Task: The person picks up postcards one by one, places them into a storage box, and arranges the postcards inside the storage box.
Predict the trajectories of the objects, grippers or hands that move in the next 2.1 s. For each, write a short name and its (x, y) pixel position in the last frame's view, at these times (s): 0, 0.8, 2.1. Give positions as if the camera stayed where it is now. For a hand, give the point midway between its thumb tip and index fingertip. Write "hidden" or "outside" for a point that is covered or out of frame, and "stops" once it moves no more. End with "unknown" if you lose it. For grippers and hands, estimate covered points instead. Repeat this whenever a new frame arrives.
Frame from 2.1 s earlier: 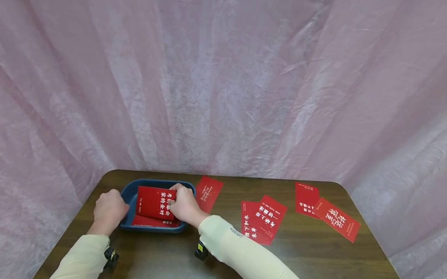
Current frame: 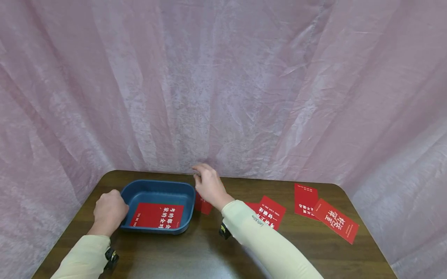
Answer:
red postcard with thin cursive lettering: (203, 204) (206, 194) hidden
right hand: (191, 172) (205, 188) unknown

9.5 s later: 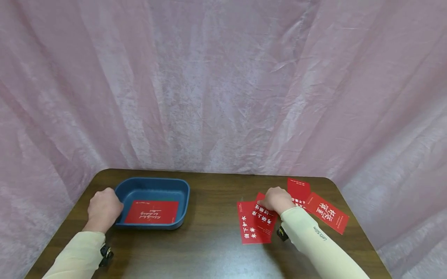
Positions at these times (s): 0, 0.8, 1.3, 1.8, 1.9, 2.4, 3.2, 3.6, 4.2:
red postcard reading 考研上岸 一切顺遂: (264, 213) (245, 205) (248, 203) (248, 203) (249, 203) (249, 202) (247, 194) (242, 188) (232, 181)
right hand: (261, 202) (237, 198) (255, 204) (253, 201) (254, 200) (252, 200) (256, 185) (254, 182) (246, 174)

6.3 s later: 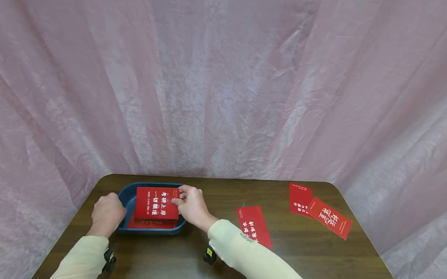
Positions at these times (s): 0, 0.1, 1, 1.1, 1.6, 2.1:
red postcard reading 考研上岸 一切顺遂: (158, 203) (157, 205) (152, 216) (152, 216) (150, 215) (154, 216)
right hand: (172, 196) (171, 197) (165, 211) (164, 211) (163, 209) (183, 194)

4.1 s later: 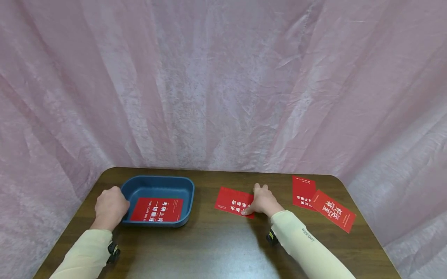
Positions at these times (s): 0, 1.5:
right hand: (247, 200) (246, 191)

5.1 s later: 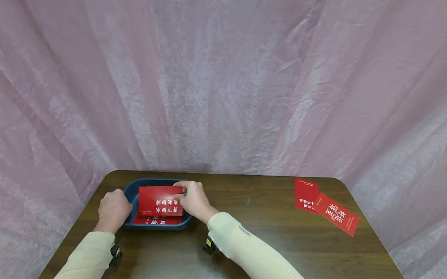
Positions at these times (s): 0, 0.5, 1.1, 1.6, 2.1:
red postcard reading 当下如水 未来如诗: (161, 201) (157, 207) (156, 212) stops
right hand: (172, 190) (169, 196) (168, 206) (170, 208) (180, 190)

